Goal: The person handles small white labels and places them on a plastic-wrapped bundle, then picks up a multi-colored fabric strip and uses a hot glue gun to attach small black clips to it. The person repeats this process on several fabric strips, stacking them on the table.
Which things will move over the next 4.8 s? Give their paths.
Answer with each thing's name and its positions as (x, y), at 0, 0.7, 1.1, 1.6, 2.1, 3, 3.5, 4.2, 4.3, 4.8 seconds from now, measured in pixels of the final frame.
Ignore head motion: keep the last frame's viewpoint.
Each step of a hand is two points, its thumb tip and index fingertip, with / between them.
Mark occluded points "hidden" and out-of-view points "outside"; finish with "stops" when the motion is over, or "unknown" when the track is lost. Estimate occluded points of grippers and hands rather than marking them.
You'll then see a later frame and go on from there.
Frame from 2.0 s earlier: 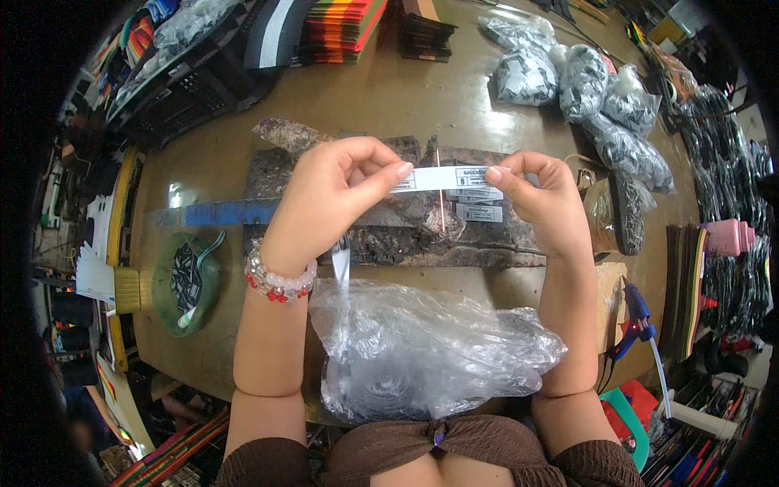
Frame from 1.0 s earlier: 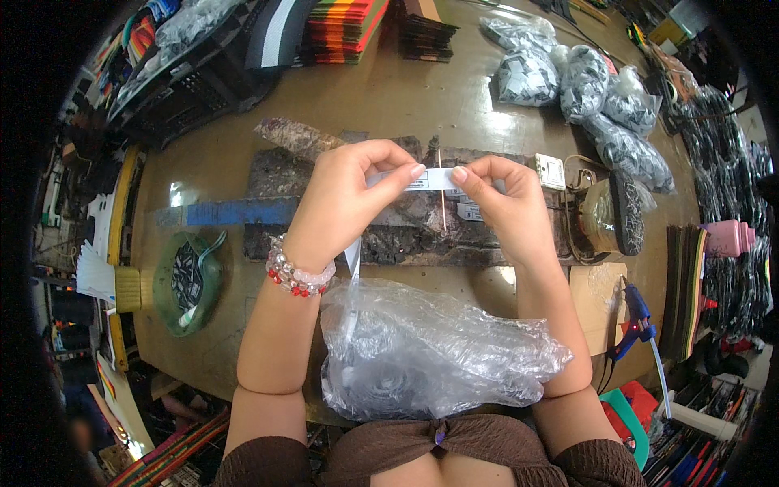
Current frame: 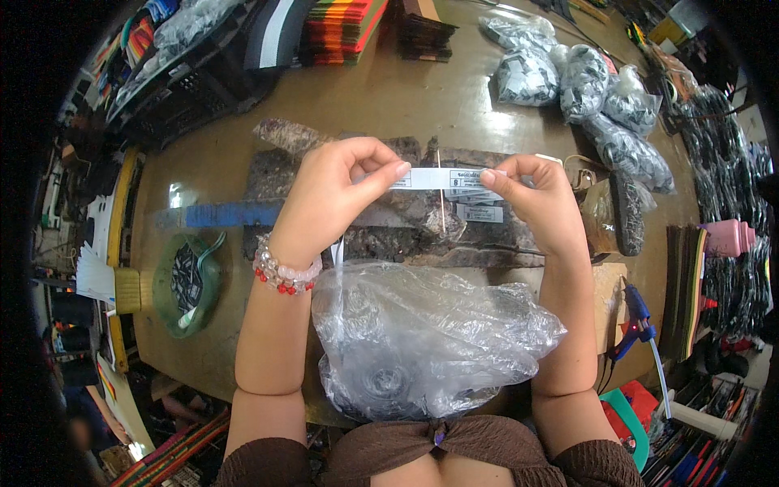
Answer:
left hand: (402, 170)/(396, 172) (417, 172)/(410, 173) (417, 171)/(412, 172) (403, 171)/(398, 172) (402, 171)/(394, 172) (437, 184)/(433, 184) (404, 166)/(396, 169) (415, 168)/(410, 170) (418, 171)/(411, 171) (425, 176)/(418, 176)
right hand: (479, 178)/(489, 192) (451, 177)/(458, 189) (483, 161)/(472, 184) (487, 177)/(497, 187) (479, 180)/(492, 184) (466, 183)/(462, 199) (484, 178)/(493, 190) (464, 175)/(467, 182) (452, 180)/(456, 191) (474, 173)/(473, 190)

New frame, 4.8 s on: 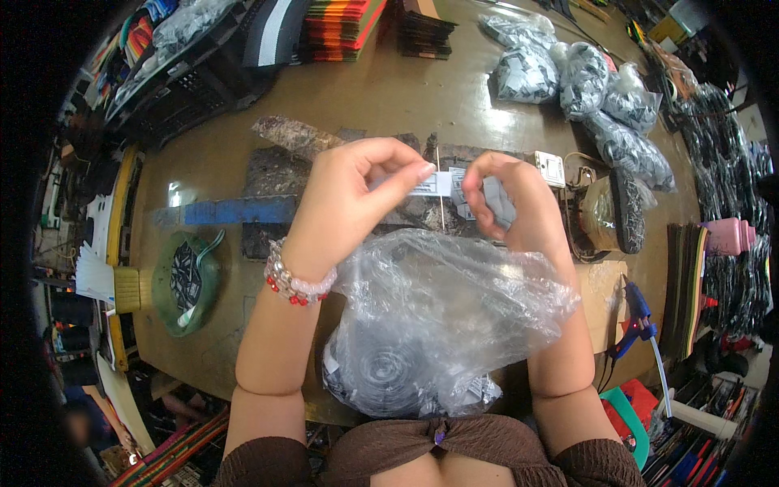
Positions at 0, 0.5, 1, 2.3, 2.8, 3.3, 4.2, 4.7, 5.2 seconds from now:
bunch of cut white labels: (464, 206) (464, 206) (464, 206) (516, 189) (217, 320) (226, 319) stops
empty clear plastic bag: (448, 300) (448, 300) (448, 300) (448, 300) (448, 300) (448, 300) (448, 300) (424, 388) (421, 356)
green plastic basket: (186, 282) (186, 282) (186, 282) (192, 299) (236, 336) (247, 316) stops
left hand: (424, 173)/(417, 174) (410, 166)/(402, 169) (418, 179)/(408, 181) (209, 328)/(207, 318) (254, 374)/(243, 369) (267, 427)/(275, 419) (175, 409)/(167, 395) (301, 449)/(237, 370) (468, 388)/(487, 331)
right hand: (473, 170)/(473, 188) (484, 177)/(496, 193) (471, 188)/(488, 188) (510, 193)/(522, 191) (236, 316)/(236, 310) (269, 444)/(265, 435) (559, 441)/(565, 421) (615, 356)/(634, 330) (446, 435)/(441, 417)

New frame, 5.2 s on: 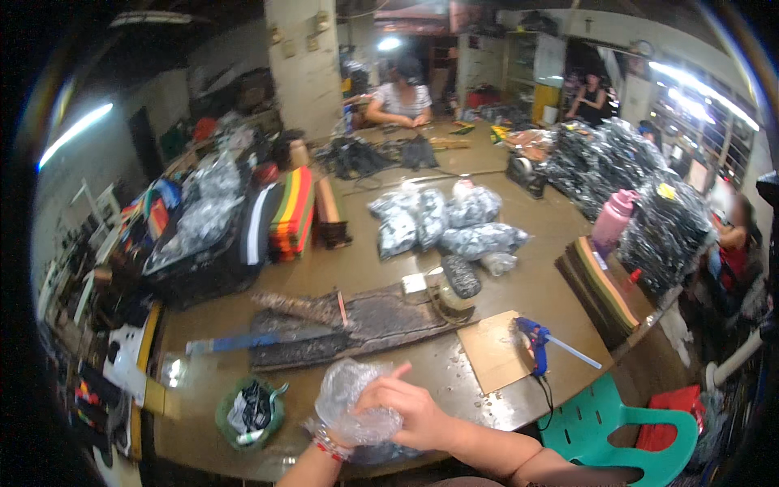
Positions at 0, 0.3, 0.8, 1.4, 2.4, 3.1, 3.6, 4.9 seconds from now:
empty clear plastic bag: (357, 399) (386, 403) (400, 397) (382, 423) (386, 392) (394, 418) (384, 399) hidden
plastic-wrapped bundle of labels: (383, 450) (383, 450) (383, 450) (383, 450) (383, 450) (383, 450) (406, 420) (456, 203)
left hand: (396, 417)/(396, 378) (417, 415)/(418, 397) (402, 387)/(407, 375) (416, 432)/(416, 411) (375, 391)/(389, 384) (393, 418)/(389, 416) (363, 387)/(367, 383) (335, 374)/(292, 357)
right hand: (376, 434)/(357, 406) (423, 434)/(425, 397) (389, 445)/(398, 414) (382, 431)/(376, 411) (406, 407)/(407, 396) (402, 425)/(402, 392) (425, 402)/(425, 376) (448, 336)/(469, 323)

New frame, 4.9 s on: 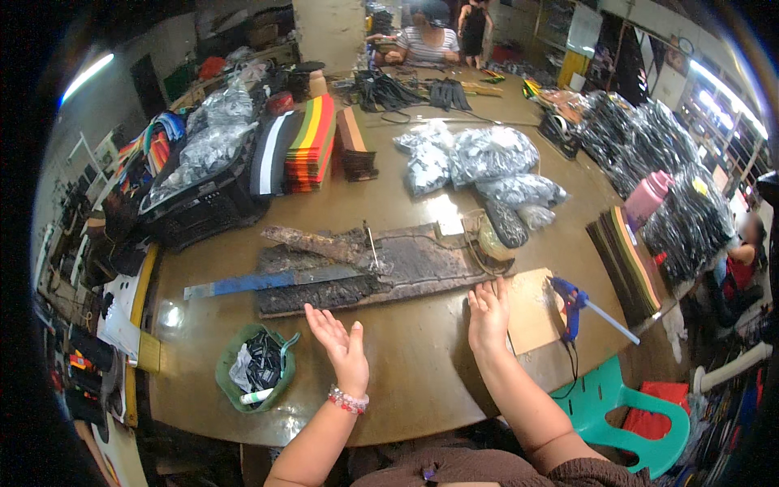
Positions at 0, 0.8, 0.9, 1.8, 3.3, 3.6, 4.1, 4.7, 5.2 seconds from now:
wooden hot-wire cutter board: (371, 269) (364, 226) stops
stack of green, tan and brown fabric strips: (353, 134) (353, 134) (353, 134) (350, 131) (347, 129) (345, 130) (345, 127) (343, 50) (373, 372)
left hand: (356, 323)/(306, 303) (369, 272)/(332, 251) (371, 271)/(334, 249) (380, 273)/(342, 249) (382, 276)/(347, 250) (381, 276)/(348, 249) (383, 273)/(353, 247) (368, 264)/(353, 240) (373, 374)/(377, 353)
right hand: (482, 288)/(501, 276) (424, 179)/(421, 173) (398, 155)/(397, 147) (360, 162)/(363, 146) (370, 161)/(341, 136) (370, 156)/(342, 142) (369, 146)/(352, 144) (394, 60)/(347, 20) (441, 453)/(501, 368)

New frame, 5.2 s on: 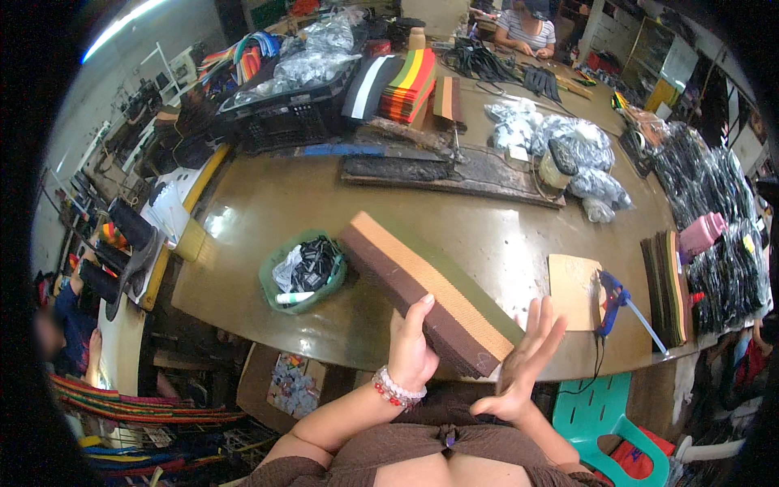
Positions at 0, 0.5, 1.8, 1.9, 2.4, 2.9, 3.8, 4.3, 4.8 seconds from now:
stack of green, tan and brown fabric strips: (428, 292) (465, 313) (457, 333) (458, 335) (463, 326) stops
blue hot glue gun: (612, 298) (612, 298) (612, 298) (612, 298) (612, 298) (612, 298) (615, 292) (530, 304) (462, 332)
left hand: (428, 294)/(435, 279) (383, 310)/(359, 274) (397, 341)/(382, 304) (401, 341)/(385, 305) (411, 340)/(403, 274) (399, 355)/(422, 287) (407, 295)/(403, 279) (403, 307)/(407, 295) (400, 306)/(409, 295)
right hand: (470, 388)/(551, 315) (535, 351)/(544, 309) (516, 365)/(527, 333) (515, 364)/(526, 332) (528, 348)/(534, 289) (522, 358)/(535, 292) (602, 300)/(621, 292) (525, 323)/(539, 306) (466, 353)/(493, 337)

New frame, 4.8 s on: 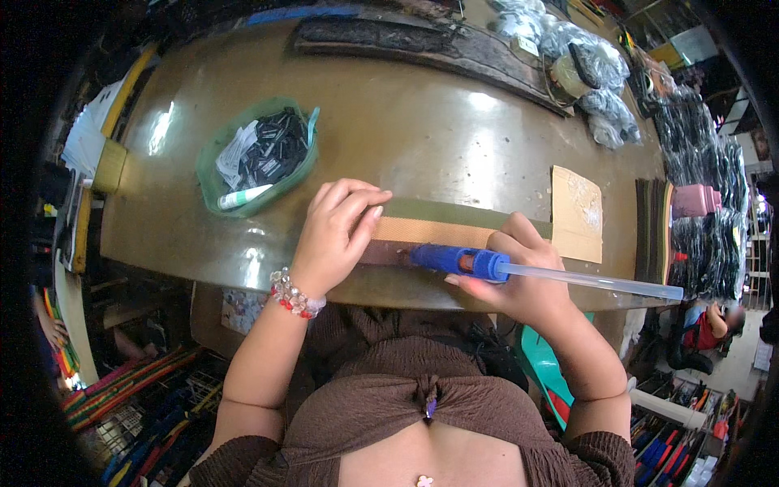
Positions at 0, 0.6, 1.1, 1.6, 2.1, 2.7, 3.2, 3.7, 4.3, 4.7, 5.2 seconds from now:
blue hot glue gun: (469, 262) (639, 188) (613, 224) (617, 229) stops
small white printed label: hidden hidden hidden hidden (233, 145) (217, 128) (437, 249) (404, 255) (401, 253) (400, 255) (407, 255)
left hand: (370, 214)/(382, 197) (367, 212)/(375, 200) (272, 191)/(277, 174) (233, 148)/(229, 141) (229, 156)/(224, 145) (219, 140)/(217, 135) (411, 249)/(400, 244) (383, 253)/(367, 248) (361, 276)/(367, 261) (260, 150)/(261, 132) (236, 167)/(258, 142)
right hand: (461, 283)/(496, 264) (612, 191)/(612, 192) (602, 247)/(610, 244) (572, 266)/(571, 268) (571, 266)/(570, 268) (585, 267)/(582, 268) (451, 251)/(447, 243) (424, 256)/(432, 230) (418, 285)/(411, 260) (420, 280)/(415, 261) (444, 282)/(439, 268)

